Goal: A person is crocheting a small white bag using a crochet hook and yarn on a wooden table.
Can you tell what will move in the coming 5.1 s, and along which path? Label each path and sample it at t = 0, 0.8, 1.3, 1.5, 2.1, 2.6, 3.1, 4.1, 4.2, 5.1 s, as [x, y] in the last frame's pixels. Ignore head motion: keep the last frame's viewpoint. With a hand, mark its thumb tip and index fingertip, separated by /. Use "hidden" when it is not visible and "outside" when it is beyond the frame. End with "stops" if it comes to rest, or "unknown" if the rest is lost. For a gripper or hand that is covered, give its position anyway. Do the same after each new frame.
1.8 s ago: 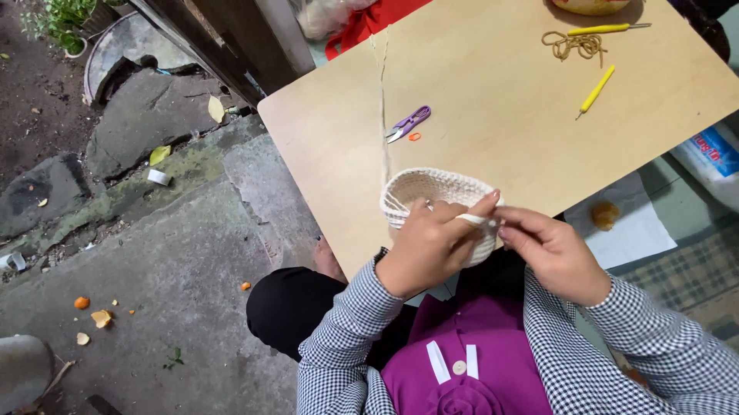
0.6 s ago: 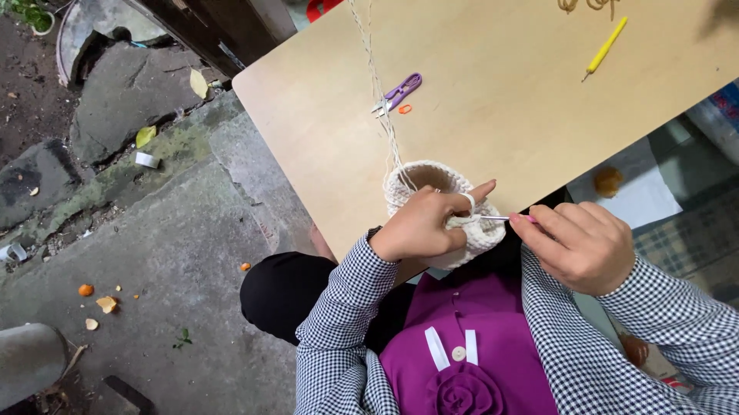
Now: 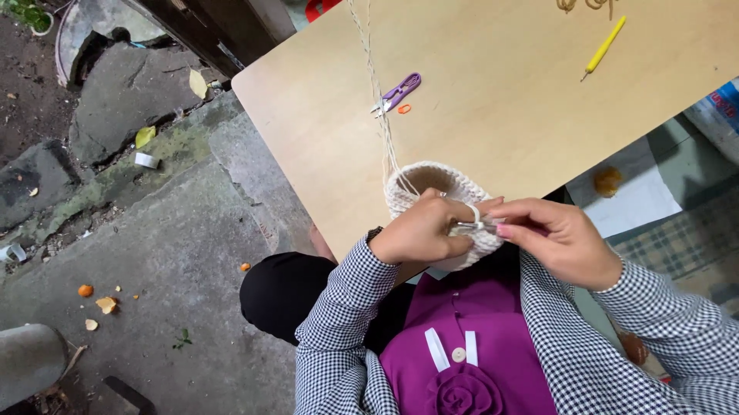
white crocheted bag: [445, 212] [440, 192] [427, 179] [434, 184] [437, 191] [451, 185] [456, 209] [452, 216] stops
pink crochet hook: [508, 228] [523, 214] [500, 205] [492, 202] [514, 220] [517, 214] [521, 209] [521, 217] [530, 216] [529, 217]
white yarn strands: [382, 110] [373, 101] [357, 102] [360, 102] [360, 106] [366, 107] [373, 113] stops
left hand: [463, 242]/[478, 234] [460, 216]/[477, 199] [474, 200]/[473, 187] [474, 213]/[468, 208] [467, 220]/[472, 206] [489, 225]/[486, 164] [475, 232]/[457, 223] [459, 243]/[440, 220] [456, 244]/[440, 223] [452, 246]/[438, 226]
right hand: [502, 232]/[489, 215] [529, 210]/[481, 207] [495, 199]/[481, 188] [491, 202]/[492, 191] [520, 222]/[504, 213] [507, 220]/[494, 208] [533, 214]/[520, 207] [527, 221]/[512, 217] [532, 220]/[517, 216] [539, 220]/[518, 217]

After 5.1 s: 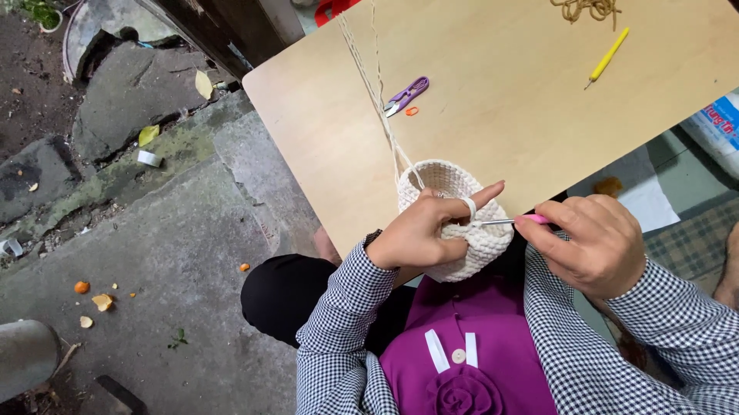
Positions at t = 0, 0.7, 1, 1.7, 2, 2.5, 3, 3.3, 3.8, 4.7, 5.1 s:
white crocheted bag: [455, 219] [457, 216] [455, 214] [448, 195] [445, 190] [447, 200] [461, 198] [453, 195] [460, 212] [457, 219] [454, 221]
pink crochet hook: [531, 219] [529, 226] [510, 211] [533, 215] [533, 214] [533, 212] [530, 213] [527, 213] [524, 214] [526, 221] [535, 217]
left hand: [455, 246]/[442, 226] [463, 245]/[468, 238] [483, 237]/[479, 228] [472, 219]/[488, 200] [484, 215]/[491, 190] [478, 223]/[475, 213] [486, 233]/[498, 211] [494, 232]/[496, 179] [482, 233]/[462, 224] [460, 241]/[468, 235] [457, 244]/[453, 234]
right hand: [541, 223]/[520, 219] [529, 233]/[520, 217] [519, 223]/[496, 209] [541, 213]/[492, 204] [515, 215]/[495, 205] [524, 212]/[508, 208] [514, 227]/[495, 207] [509, 228]/[499, 211] [525, 218]/[523, 210] [530, 225]/[523, 216] [547, 215]/[522, 216]

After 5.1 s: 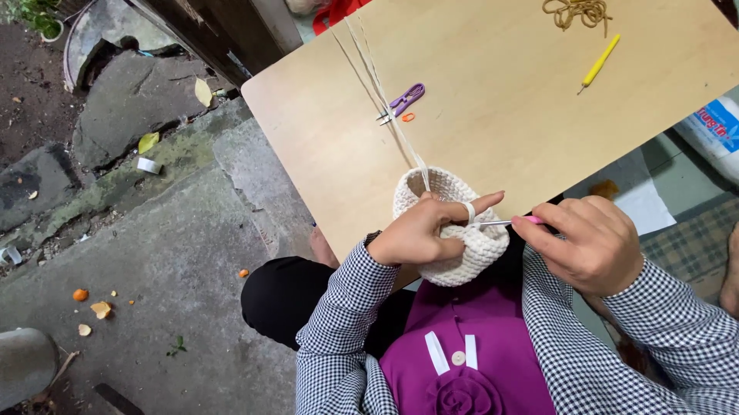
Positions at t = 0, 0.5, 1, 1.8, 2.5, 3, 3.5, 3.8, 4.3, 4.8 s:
white crocheted bag: [450, 225] [453, 222] [452, 209] [440, 204] [446, 200] [447, 208] [448, 218] [445, 223] stops
pink crochet hook: [530, 220] [515, 222] [531, 221] [500, 206] [499, 214] [498, 219] [520, 217] [534, 218] [530, 224] [528, 229]
left hand: [453, 247]/[450, 238] [469, 245]/[469, 239] [468, 229]/[485, 197] [474, 221]/[466, 216] [480, 224]/[494, 189] [490, 232]/[478, 221] [477, 235]/[451, 232] [460, 244]/[449, 234] [455, 249]/[441, 235] [457, 246]/[468, 240]
right hand: [542, 218]/[517, 220] [514, 233]/[497, 215] [540, 219]/[490, 217] [496, 213]/[494, 203] [506, 221]/[490, 199] [499, 224]/[490, 213] [530, 219]/[515, 216] [542, 225]/[521, 218] [536, 224]/[517, 223] [528, 233]/[522, 224]

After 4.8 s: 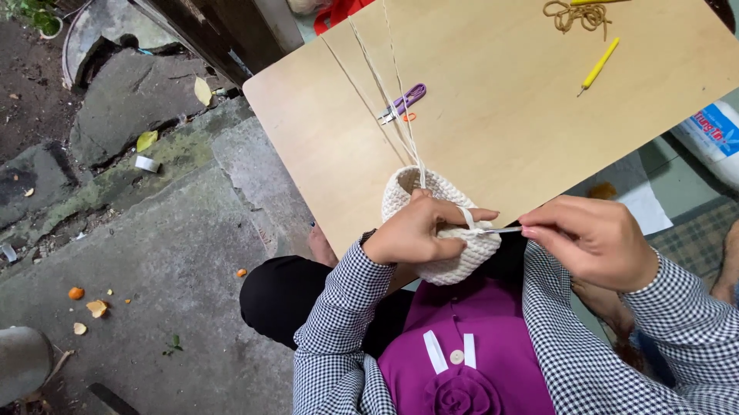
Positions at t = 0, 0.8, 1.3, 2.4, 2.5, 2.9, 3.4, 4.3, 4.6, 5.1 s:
white crocheted bag: [441, 224] [441, 216] [423, 214] [428, 191] [436, 192] [448, 183] [458, 193] [455, 179] [462, 180] [457, 177]
pink crochet hook: [527, 228] [508, 223] [495, 205] hidden hidden [556, 152] [585, 171] [570, 158] [553, 142] hidden
white yarn strands: [403, 120] [393, 125] [375, 135] [404, 126] [410, 138] [370, 194] [350, 117] stops
left hand: [456, 245]/[466, 238] [483, 237]/[466, 236] [461, 230]/[449, 228] [477, 199]/[461, 198] [472, 211]/[461, 207] [414, 245]/[407, 244] [402, 218]/[403, 189] [416, 206]/[407, 189] [421, 198]/[424, 158] [427, 190]/[406, 174]
right hand: [526, 232]/[521, 223] [505, 227]/[484, 218] [498, 261]/[487, 192] [460, 219]/[458, 177] [465, 205]/[465, 196] [486, 186]/[484, 186] [500, 211]/[503, 199] [487, 192]/[492, 185] [483, 188]/[478, 148] [483, 175]/[475, 145]

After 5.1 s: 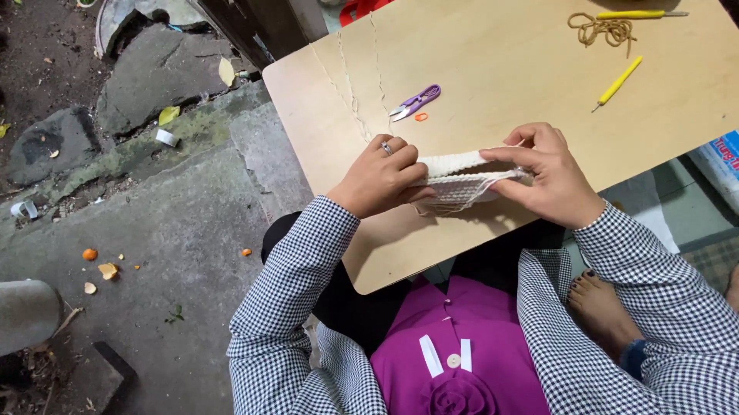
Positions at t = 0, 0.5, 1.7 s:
white crocheted bag: [466, 181] [467, 179] [448, 172]
left hand: [436, 191]/[417, 173] [437, 176]/[423, 161] [456, 159]/[451, 152]
right hand: [494, 182]/[488, 151] [491, 184]/[491, 157] [481, 146]/[473, 142]

